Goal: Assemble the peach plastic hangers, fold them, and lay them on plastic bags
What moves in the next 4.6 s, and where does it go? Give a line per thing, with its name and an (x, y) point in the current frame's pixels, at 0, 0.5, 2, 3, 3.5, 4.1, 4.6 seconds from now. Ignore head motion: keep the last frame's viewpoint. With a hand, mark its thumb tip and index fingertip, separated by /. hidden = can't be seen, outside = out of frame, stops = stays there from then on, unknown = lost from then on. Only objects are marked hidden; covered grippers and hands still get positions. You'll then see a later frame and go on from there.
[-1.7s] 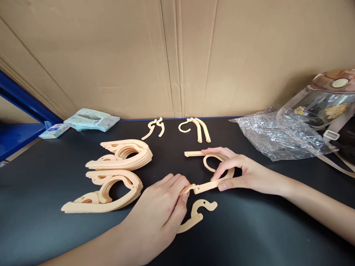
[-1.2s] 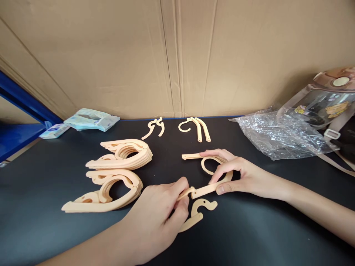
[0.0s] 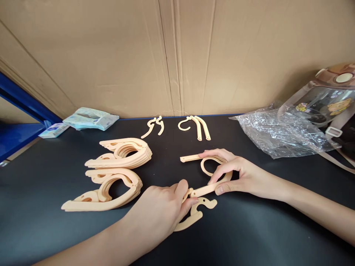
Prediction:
peach folding hanger: (219, 179) (220, 181) (215, 189) (194, 182) (188, 182) (183, 179) (176, 176)
notched peach hanger end piece: (187, 194) hidden (202, 189) (187, 160) (185, 156) (185, 166) (187, 167)
notched peach hanger end piece: (195, 214) (195, 214) (195, 214) (195, 214) (195, 214) (195, 214) (232, 187)
left hand: (192, 194)/(180, 205) (196, 197)/(181, 206) (194, 216)/(209, 204) (175, 177)/(190, 172) (173, 174)/(181, 170) (174, 175)/(185, 171) (198, 201)/(201, 191)
right hand: (216, 194)/(209, 189) (215, 195)/(208, 191) (211, 212)/(198, 156) (209, 184)/(200, 174) (204, 223)/(203, 205) (222, 173)/(210, 179) (228, 190)/(234, 193)

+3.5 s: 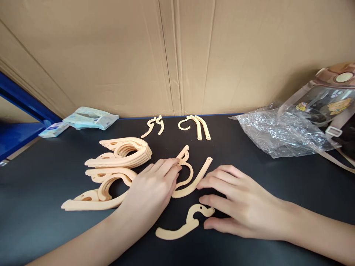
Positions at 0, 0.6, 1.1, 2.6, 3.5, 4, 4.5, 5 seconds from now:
peach folding hanger: (187, 181) (183, 178) (176, 175) (164, 173) (164, 173) (166, 176) (166, 177) (183, 192)
notched peach hanger end piece: (185, 156) (185, 165) (186, 167) (173, 156) (173, 155) (177, 157) (181, 160) hidden
notched peach hanger end piece: (189, 225) (189, 225) (231, 186) (221, 186) (218, 191) (216, 200) (219, 208) (228, 202)
left hand: (173, 174)/(181, 169) (174, 175)/(185, 171) (198, 200)/(200, 191) (197, 201)/(197, 197) (197, 202)/(205, 191) (198, 207)/(205, 203) (198, 210)/(204, 206) (186, 187)/(197, 179)
right hand: (204, 222)/(203, 204) (222, 172)/(210, 179) (228, 190)/(234, 193) (218, 189)/(217, 192) (216, 196)/(216, 198) (220, 202)/(219, 201) (226, 209)/(222, 205) (219, 210)/(227, 193)

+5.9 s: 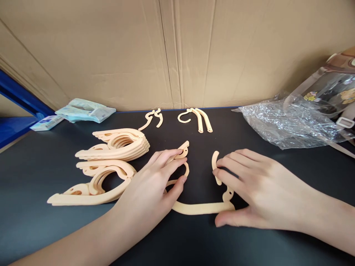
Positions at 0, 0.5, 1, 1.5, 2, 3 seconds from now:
peach folding hanger: (182, 188) (185, 185) (207, 189) (217, 186) (221, 185) (216, 192)
notched peach hanger end piece: (223, 181) (216, 174) (209, 166) (208, 164) (213, 163) hidden
left hand: (182, 174)/(189, 161) (164, 172)/(185, 158) (179, 177)/(198, 167) (191, 186)/(201, 169) (189, 187)/(205, 172) (195, 208)/(202, 163)
right hand: (213, 215)/(222, 184) (229, 198)/(210, 197) (223, 167)/(212, 165) (221, 165)/(214, 164) (218, 147)/(213, 148) (220, 214)/(213, 181)

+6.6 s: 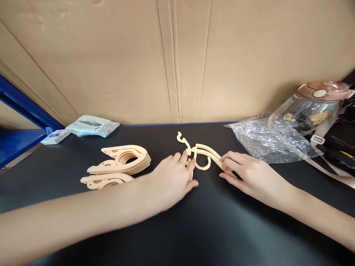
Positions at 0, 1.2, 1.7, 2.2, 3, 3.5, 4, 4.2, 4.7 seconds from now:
peach hanger hook: (202, 163) (211, 233) (199, 208) (198, 207) (208, 170) (222, 169) (221, 168) (216, 161) (208, 197)
curved peach hanger arm: (211, 156) (228, 172) (226, 180) (228, 213) (206, 213) (203, 189) (195, 177) (194, 184) (200, 187)
notched peach hanger end piece: (187, 157) (186, 168) stops
notched peach hanger end piece: (185, 143) (187, 150) stops
left hand: (195, 182)/(193, 162) (205, 206)/(201, 202) (198, 195)/(205, 183) (212, 191)/(208, 193) (211, 195)/(217, 194) (202, 194)/(209, 190) (196, 180)/(197, 189) (195, 190)/(195, 198) (198, 192)/(201, 198)
right hand: (222, 172)/(226, 175) (220, 166)/(221, 174) (216, 172)/(217, 183) (210, 191)/(202, 182) (218, 173)/(218, 178) (232, 152)/(235, 157) (227, 160)/(217, 156) (220, 165)/(214, 169) (211, 194)/(212, 192)

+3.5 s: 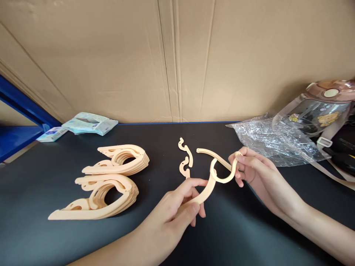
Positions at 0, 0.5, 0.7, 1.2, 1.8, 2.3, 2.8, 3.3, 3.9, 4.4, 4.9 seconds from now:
peach hanger hook: (225, 176) (224, 175) (219, 168) (209, 208) (218, 171) (213, 178) (215, 176) (214, 177) (188, 153) (183, 154) (185, 156)
curved peach hanger arm: (202, 196) (195, 182) (194, 191) (200, 194) (198, 200) (204, 213) (203, 210) (201, 210) (181, 201) (170, 209) (172, 207)
curved peach hanger arm: (216, 157) (216, 157) (216, 157) (216, 157) (216, 157) (216, 157) (216, 157) (216, 157) (218, 158) (215, 161) (216, 182)
left hand: (202, 200)/(209, 195) (195, 185)/(196, 194) (194, 195)/(194, 204) (197, 198)/(201, 203) (200, 205)/(202, 206) (207, 214)/(202, 220) (203, 212)/(200, 224) (202, 210)/(197, 225) (197, 183)/(193, 180) (193, 180)/(192, 174) (193, 172)/(196, 174)
right hand: (234, 155)/(237, 160) (229, 164)/(218, 159) (222, 170)/(215, 173) (212, 200)/(212, 198) (215, 180)/(213, 176) (210, 196)/(216, 190) (211, 193)/(218, 191) (211, 193)/(210, 190) (219, 164)/(215, 146) (224, 162)/(216, 158) (214, 184)/(224, 191)

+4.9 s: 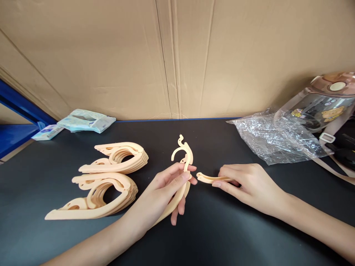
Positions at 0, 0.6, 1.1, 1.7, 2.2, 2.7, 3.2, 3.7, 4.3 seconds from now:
peach hanger hook: (185, 154) (194, 163) (189, 162) (196, 164) (205, 180) (215, 175) (216, 165) (216, 167) (217, 170)
curved peach hanger arm: (172, 205) (173, 219) (178, 212) (188, 199) (208, 221) (217, 203) (220, 195) (220, 194) (219, 190)
curved peach hanger arm: (216, 180) (216, 188) (217, 192) (219, 172) (217, 176) (214, 163) (215, 156) (212, 159) (211, 158)
left hand: (193, 170)/(196, 171) (200, 178)/(205, 183) (204, 186)/(204, 189) (199, 192)/(205, 203) (212, 225)/(220, 222) (203, 213)/(214, 204) (198, 199)/(206, 197) (200, 200)/(208, 195) (174, 180)/(187, 174)
right hand: (214, 182)/(225, 188) (215, 190)/(227, 192) (215, 191)/(233, 200) (216, 179)/(224, 148) (221, 200)/(216, 179) (229, 176)/(217, 157) (232, 164)/(210, 156) (232, 163)/(209, 159) (214, 196)/(208, 194)

